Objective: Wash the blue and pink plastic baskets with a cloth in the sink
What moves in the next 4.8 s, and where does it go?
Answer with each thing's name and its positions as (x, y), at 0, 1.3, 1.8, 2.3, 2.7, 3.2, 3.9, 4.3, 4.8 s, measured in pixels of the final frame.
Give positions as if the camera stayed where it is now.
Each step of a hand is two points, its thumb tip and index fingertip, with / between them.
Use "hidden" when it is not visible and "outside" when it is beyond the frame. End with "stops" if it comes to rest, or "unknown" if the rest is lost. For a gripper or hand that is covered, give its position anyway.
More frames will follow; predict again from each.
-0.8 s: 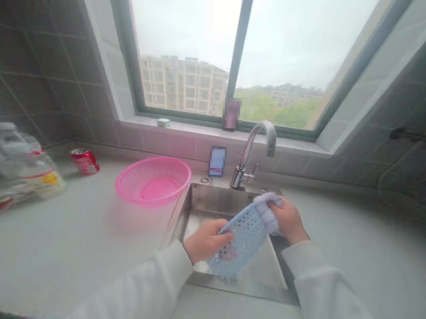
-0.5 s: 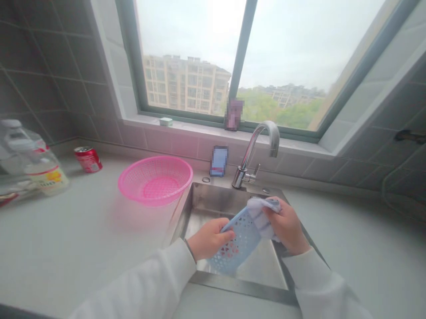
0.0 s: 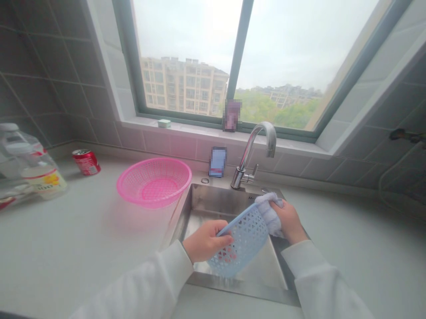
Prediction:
blue plastic basket: (240, 240) (246, 232) (234, 216) (225, 203) (231, 200) (234, 205) (227, 210) (228, 234) (241, 232)
striped white cloth: (270, 212) hidden hidden hidden (233, 247) (245, 236) (227, 244) (246, 225) (268, 209)
left hand: (237, 238)/(230, 240) (235, 251)/(219, 240) unknown

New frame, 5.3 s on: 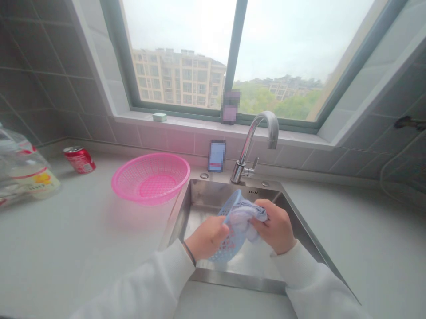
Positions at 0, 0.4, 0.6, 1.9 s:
blue plastic basket: (229, 230) (239, 226) (227, 209) (225, 197)
striped white cloth: (246, 218) (263, 206) (232, 235) (273, 211)
left hand: (228, 226)/(233, 241) (232, 238)/(234, 245) (220, 216)/(230, 233) (195, 206)/(203, 206)
right hand: (248, 214)/(250, 211) (261, 205)/(262, 203) (236, 234)/(236, 233) (258, 195)/(250, 194)

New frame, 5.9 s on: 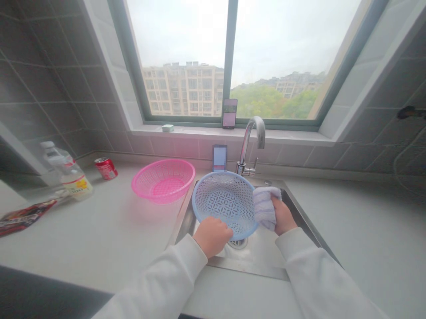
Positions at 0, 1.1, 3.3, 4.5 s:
blue plastic basket: (225, 205) (229, 211) (161, 185) (161, 185)
pink plastic basket: (164, 180) (164, 180) (245, 224) (229, 224)
striped white cloth: (266, 206) (268, 210) hidden (244, 197)
left hand: (222, 236)/(223, 239) (194, 192)/(191, 180) (228, 217)/(224, 224) (226, 209)/(224, 216)

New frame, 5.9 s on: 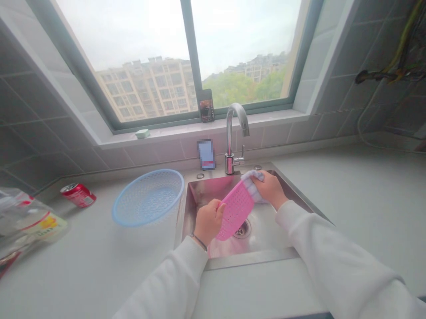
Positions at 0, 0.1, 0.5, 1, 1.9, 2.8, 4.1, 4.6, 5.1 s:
pink plastic basket: (234, 210) (233, 211) (229, 212) (229, 217) (232, 211) (235, 211) (243, 219) (246, 219) (235, 221)
striped white cloth: (253, 184) (248, 186) (243, 196) (244, 202) (253, 190) (257, 187) hidden hidden hidden
left hand: (221, 203)/(222, 210) (220, 202)/(221, 209) (222, 202)/(223, 208) (222, 203)/(223, 209) (221, 200)/(221, 213) (222, 200)/(220, 213) (227, 204)/(223, 217) (226, 207)/(224, 221) (221, 202)/(219, 215)
right hand: (252, 175)/(253, 179) (247, 179)/(248, 182) (241, 188)/(242, 190) (242, 193)/(242, 194) (251, 182)/(252, 184) (253, 179)/(254, 181) unknown

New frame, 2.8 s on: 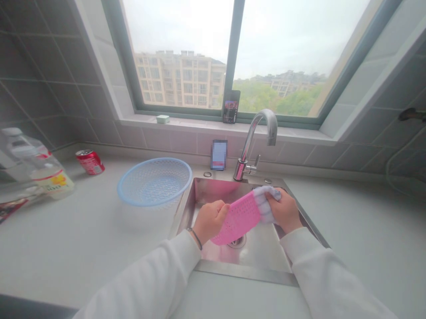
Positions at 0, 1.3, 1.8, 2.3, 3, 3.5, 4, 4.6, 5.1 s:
pink plastic basket: (238, 219) (245, 230) (248, 231) (235, 229) (234, 217) (233, 210) (233, 207) (228, 207) (223, 207)
striped white cloth: (266, 201) hidden hidden hidden (258, 192) (259, 196) (261, 195) (258, 201) (249, 207)
left hand: (227, 204)/(221, 217) (231, 210)/(224, 222) (230, 212)/(224, 226) (225, 206)/(220, 218) unknown

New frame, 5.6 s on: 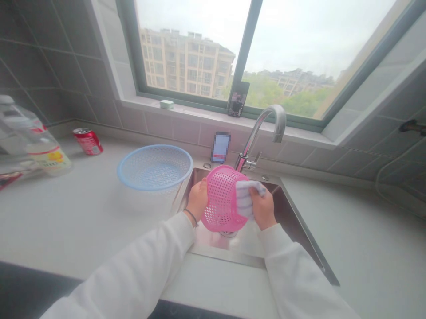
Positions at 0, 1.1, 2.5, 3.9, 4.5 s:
pink plastic basket: (224, 199) (226, 192) (219, 186) (226, 204) (232, 203)
striped white cloth: (248, 196) (247, 193) (256, 194) (246, 207) (271, 193)
left hand: (206, 176)/(211, 188) (207, 177)/(211, 181) (200, 176)/(205, 178) (226, 196)/(224, 200) (224, 197)/(221, 202)
right hand: (244, 188)/(246, 194) (249, 188)/(253, 191) (259, 185)/(262, 192) (246, 200)/(249, 202) (275, 183)/(277, 190)

